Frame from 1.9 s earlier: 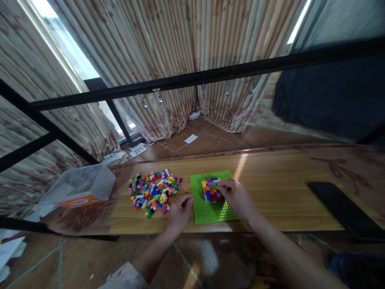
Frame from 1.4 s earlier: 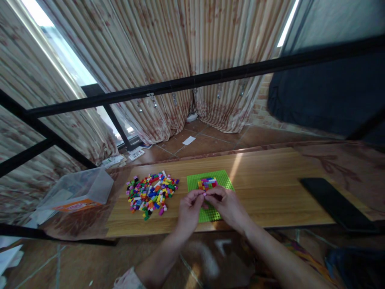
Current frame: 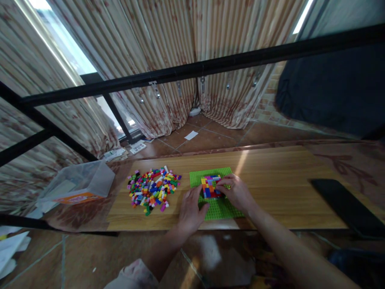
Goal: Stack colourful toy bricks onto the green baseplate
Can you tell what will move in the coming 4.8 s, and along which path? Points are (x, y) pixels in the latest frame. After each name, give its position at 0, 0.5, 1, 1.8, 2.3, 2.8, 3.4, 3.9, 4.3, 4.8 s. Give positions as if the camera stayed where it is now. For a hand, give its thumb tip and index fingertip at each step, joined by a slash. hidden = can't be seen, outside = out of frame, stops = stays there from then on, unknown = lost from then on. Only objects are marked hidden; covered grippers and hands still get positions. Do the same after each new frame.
long magenta brick: (163, 207) (163, 207) (163, 207) (165, 207) (167, 206) (222, 198) (223, 203) (219, 205) (212, 209) (203, 207)
left hand: (206, 205)/(203, 186) (207, 205)/(203, 186) (206, 205)/(203, 186) (168, 210)/(169, 202) (166, 206)/(167, 206) (223, 198)/(226, 198) (203, 202)/(206, 199) (166, 205)/(171, 203) (167, 195)/(172, 190) (170, 189)/(173, 188)
right hand: (217, 185)/(216, 188) (216, 187)/(219, 188) (216, 183)/(220, 188) (245, 191)/(246, 199) (245, 200)/(246, 208) (233, 198)/(227, 194) (226, 204)/(222, 207) (221, 206)/(218, 209) (214, 209)/(211, 211) (205, 208)/(202, 209)

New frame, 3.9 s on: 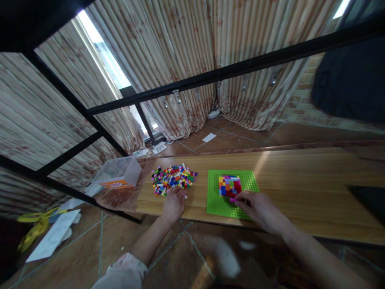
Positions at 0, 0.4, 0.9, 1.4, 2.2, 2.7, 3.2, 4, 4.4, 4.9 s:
long magenta brick: (233, 200) (226, 203) (217, 199) (203, 196) hidden hidden (201, 197) stops
small orange brick: hidden hidden hidden (202, 185) (221, 192) (220, 193) (246, 182) (204, 195) (203, 193) (202, 191)
small lilac brick: hidden hidden hidden hidden (219, 195) (219, 197) (207, 196) (194, 196) (196, 195) (220, 191)
left hand: (183, 196)/(188, 195) (184, 188)/(189, 184) (187, 182)/(190, 182) (203, 185)/(202, 184) (223, 197)/(221, 195) (221, 198)/(220, 196) (199, 197)/(201, 198) (196, 199)/(197, 195) (198, 199)/(198, 195) (216, 199)/(216, 187)
right hand: (235, 201)/(233, 204) (228, 203)/(225, 205) (219, 201)/(216, 203) (206, 196)/(207, 200) (220, 195)/(217, 195) (220, 196)/(216, 195) (244, 184)/(241, 181) (205, 196)/(204, 201) (209, 191)/(204, 193) (223, 191)/(219, 193)

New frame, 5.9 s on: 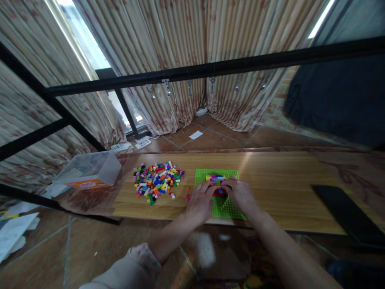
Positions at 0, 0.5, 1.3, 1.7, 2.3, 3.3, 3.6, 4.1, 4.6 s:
long magenta brick: (188, 197) (188, 197) (188, 197) (188, 197) (188, 198) (222, 184) (221, 185) (221, 188) (222, 189)
left hand: (211, 202)/(219, 189) (211, 202)/(220, 188) (215, 199)/(221, 187) (208, 204)/(216, 185) (188, 201)/(190, 192) (222, 191)/(224, 191) (221, 189)/(222, 190) (215, 191)/(220, 185) (219, 200)/(222, 189)
right hand: (223, 184)/(220, 189) (223, 186)/(221, 188) (226, 185)/(222, 183) (231, 181)/(227, 179) (234, 183)/(229, 185) (234, 183)/(228, 184) (232, 184)/(226, 186) (227, 191)/(222, 193) (227, 191)/(221, 193)

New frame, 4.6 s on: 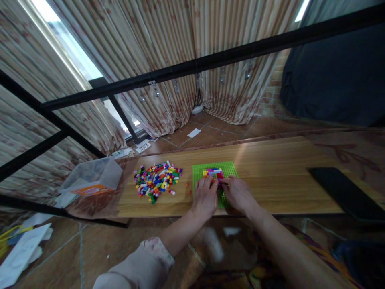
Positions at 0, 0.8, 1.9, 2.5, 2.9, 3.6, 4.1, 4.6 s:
left hand: (216, 192)/(219, 182) (189, 195)/(190, 191) (222, 185)/(226, 186) (222, 185)/(228, 183) (202, 184)/(206, 181) (193, 189)/(197, 187) (194, 189)/(198, 188) (196, 191)/(200, 190)
right hand: (223, 183)/(218, 186) (228, 182)/(224, 183) (221, 181)/(220, 188) (222, 181)/(221, 184) (229, 179)/(227, 181) stops

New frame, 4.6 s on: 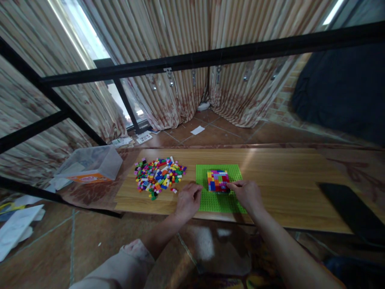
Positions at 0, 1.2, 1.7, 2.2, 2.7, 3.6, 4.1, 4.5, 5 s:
small pale pink brick: (174, 191) (174, 191) (179, 189) (223, 181) (224, 185) (221, 187) hidden hidden hidden
left hand: (199, 192)/(204, 191) (174, 193)/(177, 188) (179, 191)/(183, 191) (224, 184)/(229, 183) (226, 184)/(231, 185) (228, 184)/(230, 184) (231, 195)/(231, 184) (229, 195)/(231, 184) (215, 194)/(213, 174)
right hand: (229, 183)/(229, 186) (243, 180)/(241, 190) (241, 180)/(239, 190) (240, 181)/(236, 189) (238, 181)/(234, 185) (236, 182)/(233, 186) (235, 183)/(231, 187) (233, 185)/(230, 191) (238, 187)/(233, 190)

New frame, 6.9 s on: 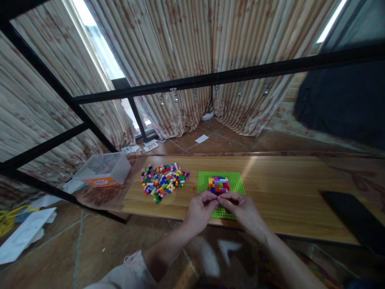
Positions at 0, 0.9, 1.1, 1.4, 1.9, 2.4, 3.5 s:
left hand: (219, 202)/(219, 202) (188, 197)/(190, 197) (189, 198)/(191, 198) (189, 198)/(192, 198) (189, 198)/(192, 199) (190, 198)/(192, 199) (210, 196)/(213, 188)

